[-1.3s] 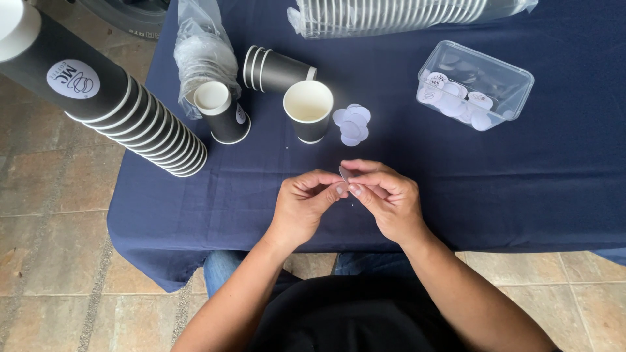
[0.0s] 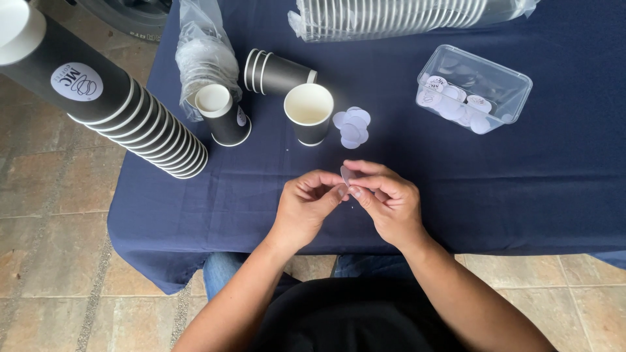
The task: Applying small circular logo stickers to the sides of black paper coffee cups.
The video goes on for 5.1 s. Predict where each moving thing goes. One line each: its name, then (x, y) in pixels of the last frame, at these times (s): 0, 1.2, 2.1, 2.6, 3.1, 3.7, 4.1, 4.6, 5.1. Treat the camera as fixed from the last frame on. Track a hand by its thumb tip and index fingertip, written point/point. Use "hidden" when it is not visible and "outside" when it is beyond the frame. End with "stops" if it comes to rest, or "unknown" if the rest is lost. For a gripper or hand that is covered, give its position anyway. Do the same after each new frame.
round white logo sticker: (347, 175) (345, 180) (334, 180) (334, 180) (331, 178) (326, 178) (328, 170) (336, 163) (393, 126)
round white sticker backing paper: (348, 175) (345, 180) (335, 180) (335, 178) (333, 177) (344, 163) (350, 139) stops
black paper coffee cup: (309, 116) (309, 116) (309, 116) (309, 116) (309, 116) (309, 116) (309, 116) (309, 116) (322, 124)
left hand: (352, 189)/(352, 184) (333, 192)/(336, 190) (332, 191)/(334, 190) (323, 188)/(326, 187) (318, 189)/(322, 188) (315, 190)/(318, 188) (316, 182)/(319, 181) (315, 166)/(310, 161) (339, 130)/(312, 111)
right hand: (347, 190)/(347, 181) (361, 178)/(360, 168) (336, 195)/(333, 182) (346, 176)/(342, 166) (349, 175)/(344, 173) (358, 161)/(351, 159) (358, 154)/(357, 142) (354, 165)/(349, 169) (398, 154)/(400, 135)

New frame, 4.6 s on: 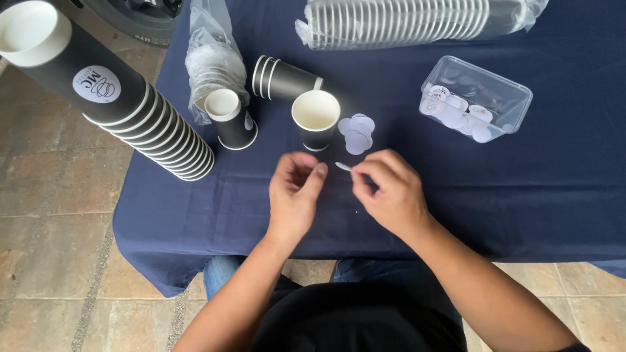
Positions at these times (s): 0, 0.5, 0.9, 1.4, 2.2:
round white logo sticker: (343, 166) (399, 131) (405, 125) (405, 135) (376, 171)
black paper coffee cup: (316, 122) (329, 128) (349, 163) (346, 171) (337, 165)
left hand: (322, 169)/(317, 164) (346, 134)/(319, 115) (344, 158)/(355, 149) (349, 181)/(351, 161) (329, 146)/(339, 143)
right hand: (360, 169)/(356, 172) (403, 159)/(406, 140) (373, 183)/(412, 137) (364, 191)/(409, 146) (391, 176)/(386, 172)

